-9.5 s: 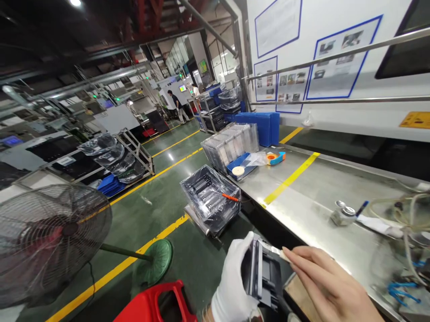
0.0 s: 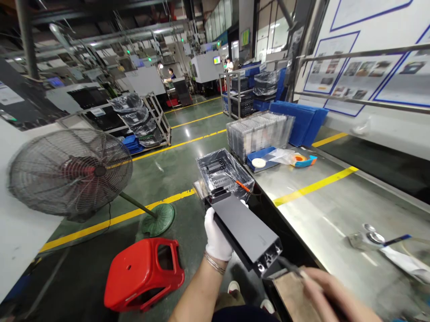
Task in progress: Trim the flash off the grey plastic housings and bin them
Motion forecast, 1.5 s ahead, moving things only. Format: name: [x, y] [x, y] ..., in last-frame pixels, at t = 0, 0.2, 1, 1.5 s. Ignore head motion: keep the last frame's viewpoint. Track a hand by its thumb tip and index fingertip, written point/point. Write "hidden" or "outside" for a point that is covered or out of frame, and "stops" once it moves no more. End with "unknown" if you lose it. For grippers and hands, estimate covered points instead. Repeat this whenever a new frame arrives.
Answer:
grey plastic housing: [243, 229] [247, 238] [256, 243] [260, 248]
small trimming knife: hidden [293, 267] [294, 262] [287, 254]
left hand: [218, 205]/[235, 200] [227, 212]/[247, 215] [237, 217]/[250, 224] [239, 216]/[254, 225]

